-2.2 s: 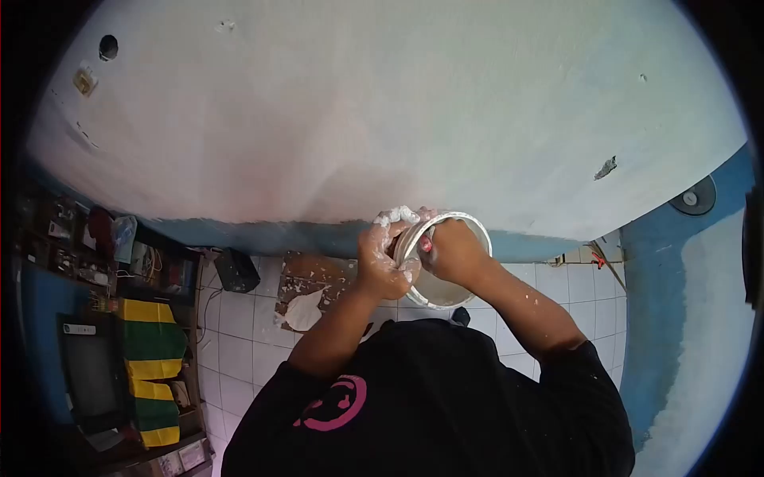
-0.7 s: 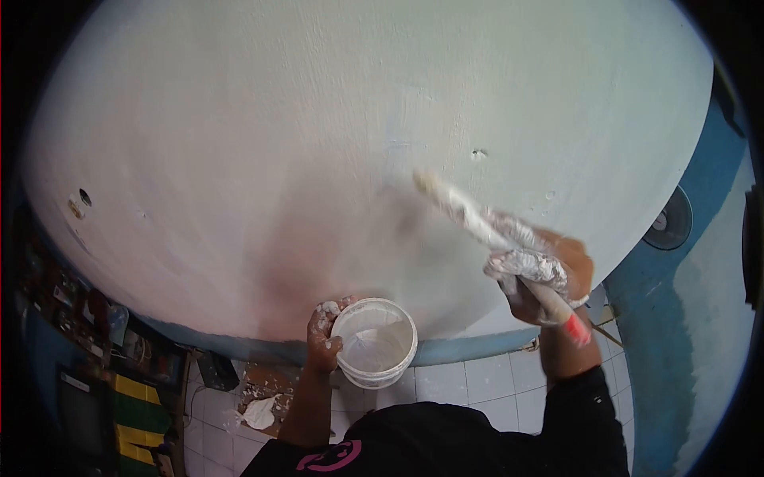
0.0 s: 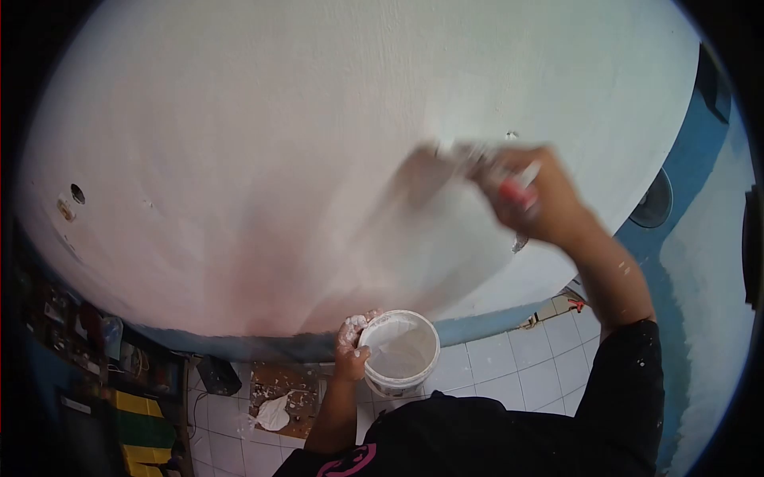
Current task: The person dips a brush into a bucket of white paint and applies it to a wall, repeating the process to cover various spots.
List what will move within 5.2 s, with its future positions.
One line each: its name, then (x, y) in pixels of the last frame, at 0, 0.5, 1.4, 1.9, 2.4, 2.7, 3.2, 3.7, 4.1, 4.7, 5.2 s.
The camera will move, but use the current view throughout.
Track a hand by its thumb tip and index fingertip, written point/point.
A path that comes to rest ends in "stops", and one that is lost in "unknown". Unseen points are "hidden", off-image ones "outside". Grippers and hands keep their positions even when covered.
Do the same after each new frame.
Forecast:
white plastic paint bucket: (399, 351) (402, 345) (425, 346) (519, 276) (537, 279) (521, 281) (515, 297) (507, 296) (473, 298) (427, 326) (408, 329)
paintbrush with red-tipped handle: (472, 162) (457, 271) (491, 277) (554, 235) (563, 239) (571, 241) (490, 295) (480, 292) (468, 298) (425, 321) (422, 327)
left hand: (366, 350)/(365, 324) (371, 345)/(370, 318) (393, 340)/(398, 306) (506, 298)/(479, 255) (545, 311)/(526, 258) (526, 318)/(485, 257) (511, 338)/(502, 287) (507, 333)/(495, 299) (476, 333)/(469, 297) (429, 355)/(419, 330) (409, 359)/(394, 329)
right hand: (486, 189)/(470, 173) (460, 286)/(457, 282) (488, 301)/(486, 298) (559, 254)/(533, 245) (570, 264)/(549, 251) (583, 257)/(574, 240) (503, 305)/(493, 302) (492, 306)/(482, 293) (479, 309)/(478, 300) (439, 340)/(440, 335) (438, 343)/(441, 335)

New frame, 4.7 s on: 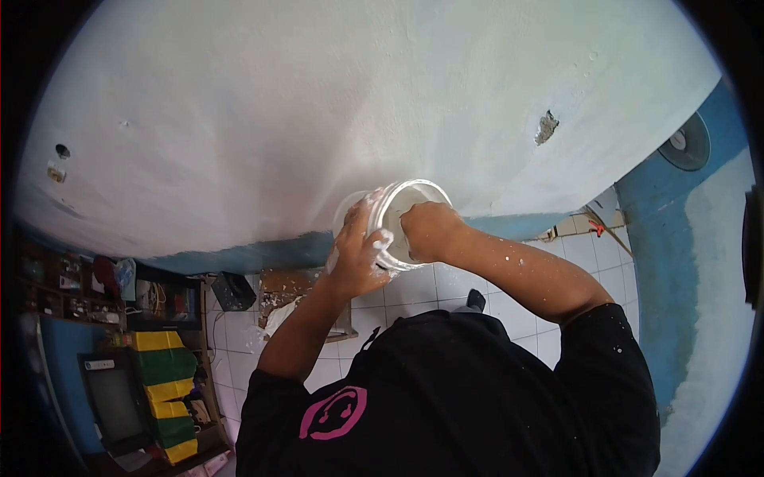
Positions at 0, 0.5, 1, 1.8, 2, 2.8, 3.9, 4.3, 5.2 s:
white plastic paint bucket: (400, 225) (379, 228) (415, 206) (382, 222) (374, 223) (311, 241) (363, 235) (388, 227) (367, 241)
paintbrush with red-tipped handle: (403, 219) (398, 226) (407, 215) (436, 208) (441, 192) (471, 122) (445, 239) (542, 137) (444, 216)
left hand: (402, 261)/(388, 230) (381, 264)/(359, 227) (416, 241)/(402, 211) (397, 258)/(346, 206) (394, 261)/(343, 204) (312, 275)/(296, 225) (366, 271)/(343, 212) (392, 263)/(362, 208) (370, 274)/(334, 226)
right hand: (419, 244)/(421, 237) (415, 247)/(421, 238) (419, 230)/(422, 218) (463, 228)/(450, 220) (462, 215)/(452, 208) (489, 148)/(496, 143) (443, 252)/(445, 253) (532, 177)/(521, 178) (442, 231)/(438, 234)

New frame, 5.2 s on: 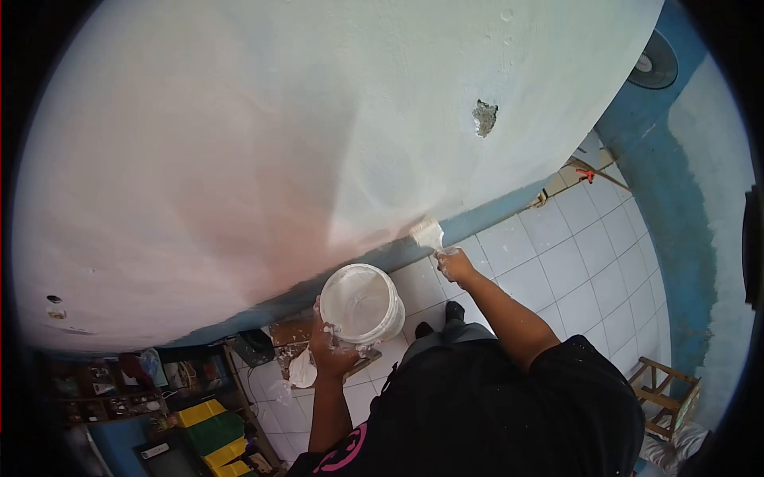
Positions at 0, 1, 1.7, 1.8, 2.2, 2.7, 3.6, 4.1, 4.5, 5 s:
white plastic paint bucket: (361, 305) (347, 340) (434, 292) (457, 277) (520, 244) (524, 237) (534, 216) (524, 213) (498, 216) (421, 250)
paintbrush with red-tipped handle: (432, 240) (435, 137) (545, 76) (583, 99) (612, 145) (592, 77) (577, 147) (572, 149) (626, 62) (628, 11)
left hand: (374, 336)/(323, 301) (365, 365)/(326, 339) (455, 326)/(402, 284) (473, 311)/(419, 271) (536, 277)/(485, 240) (543, 267)/(497, 236) (542, 248)/(520, 222) (536, 247)/(510, 222) (506, 256)/(479, 224) (423, 289)/(396, 248)
right hand: (435, 256)/(431, 259) (428, 187)/(416, 191) (577, 131)/(561, 98) (598, 152)/(580, 122) (616, 164)/(609, 151) (603, 108)/(597, 105) (580, 146)/(576, 146) (581, 156)/(576, 148) (649, 84)/(633, 70) (667, 46)/(643, 23)

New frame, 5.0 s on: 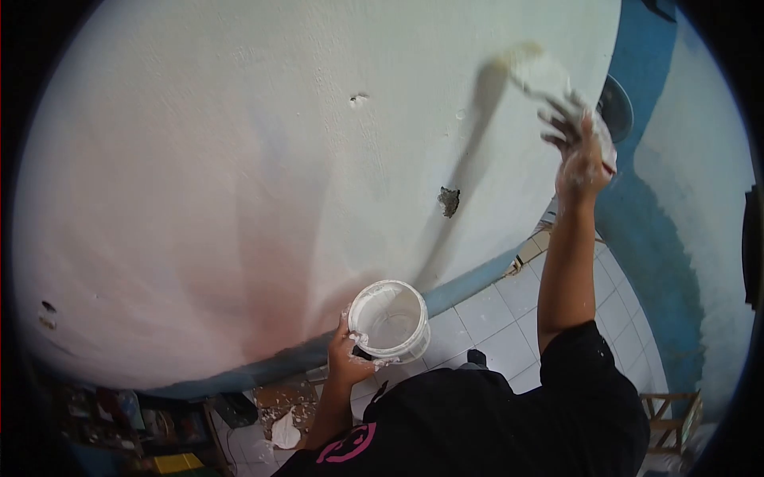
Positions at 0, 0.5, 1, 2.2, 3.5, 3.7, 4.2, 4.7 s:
white plastic paint bucket: (389, 322) (384, 325) (377, 332) (378, 335) (390, 327) (386, 330) (344, 351) (325, 361)
paintbrush with red-tipped handle: (553, 91) (527, 121) (463, 236) (444, 220) (447, 216) (402, 89) (340, 169) (341, 235)
left hand: (392, 355)/(368, 320) (388, 361)/(365, 325) (384, 366)/(359, 329) (388, 370)/(359, 345) (398, 358)/(372, 333) (395, 364)/(369, 339) (346, 383)/(325, 362) (331, 393)/(309, 373)
right hand: (587, 113)/(569, 97) (554, 126)/(538, 120) (480, 218)/(472, 220) (451, 243)/(451, 216) (473, 231)/(446, 221) (436, 128)/(400, 95) (381, 189)/(363, 184) (365, 252)/(352, 249)

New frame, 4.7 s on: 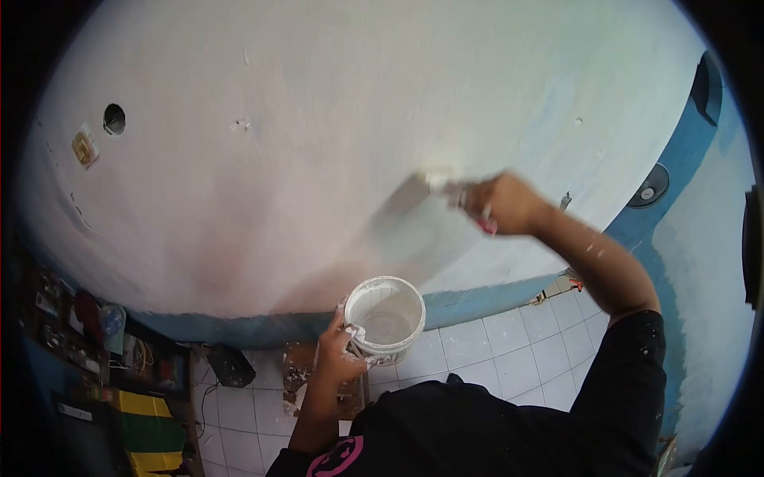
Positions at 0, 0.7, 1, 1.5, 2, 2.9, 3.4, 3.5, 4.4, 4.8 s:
white plastic paint bucket: (383, 318) (400, 311) (407, 310) (452, 296) (497, 288) (514, 283) (519, 282) (519, 274) (563, 245) (566, 248)
paintbrush with red-tipped handle: (455, 193) (504, 122) (470, 207) (618, 127) (620, 143) (558, 223) (594, 198) (585, 213) (632, 142) (580, 222)
left hand: (379, 354)/(364, 327) (392, 344)/(378, 317) (402, 343)/(388, 315) (453, 331)/(437, 297) (496, 318)/(483, 289) (515, 311)/(502, 279) (517, 308)/(508, 277) (518, 301)/(507, 271) (569, 268)/(554, 248) (573, 272)/(559, 254)
right hand: (472, 212)/(460, 208) (510, 145)/(506, 137) (477, 240)/(465, 226) (615, 147)/(616, 135) (620, 165)/(618, 154) (565, 247)/(560, 237) (596, 223)/(594, 215) (594, 226)/(590, 219) (633, 156)/(632, 148) (586, 236)/(582, 230)

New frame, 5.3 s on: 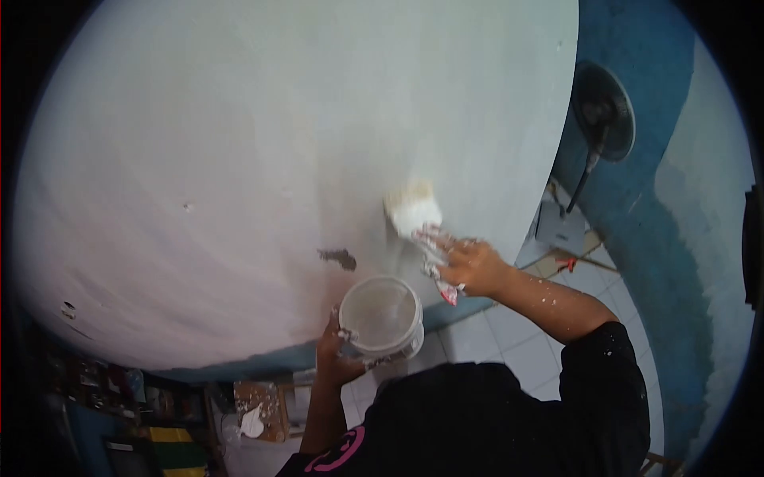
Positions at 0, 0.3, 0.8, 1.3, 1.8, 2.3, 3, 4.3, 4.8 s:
white plastic paint bucket: (381, 318) (364, 323) (327, 332) (322, 334) (322, 340) (340, 338) (341, 332) (281, 352) (302, 352)
paintbrush with red-tipped handle: (425, 233) (437, 211) (405, 274) (402, 168) (314, 141) (396, 267) (370, 253) (376, 286) (372, 286)
left hand: (382, 354)/(357, 325) (369, 359)/(336, 317) (328, 369)/(304, 331) (321, 368)/(300, 337) (317, 372)/(299, 343) (340, 371)/(315, 324) (342, 364)/(320, 336) (282, 380)/(264, 347) (298, 382)/(284, 344)
right hand: (439, 271)/(430, 264) (453, 232)/(439, 219) (425, 300)/(412, 292) (421, 216)/(406, 208) (345, 167)/(321, 170) (420, 301)/(398, 290) (396, 274)/(383, 271) (389, 314)/(376, 307) (373, 314)/(371, 310)

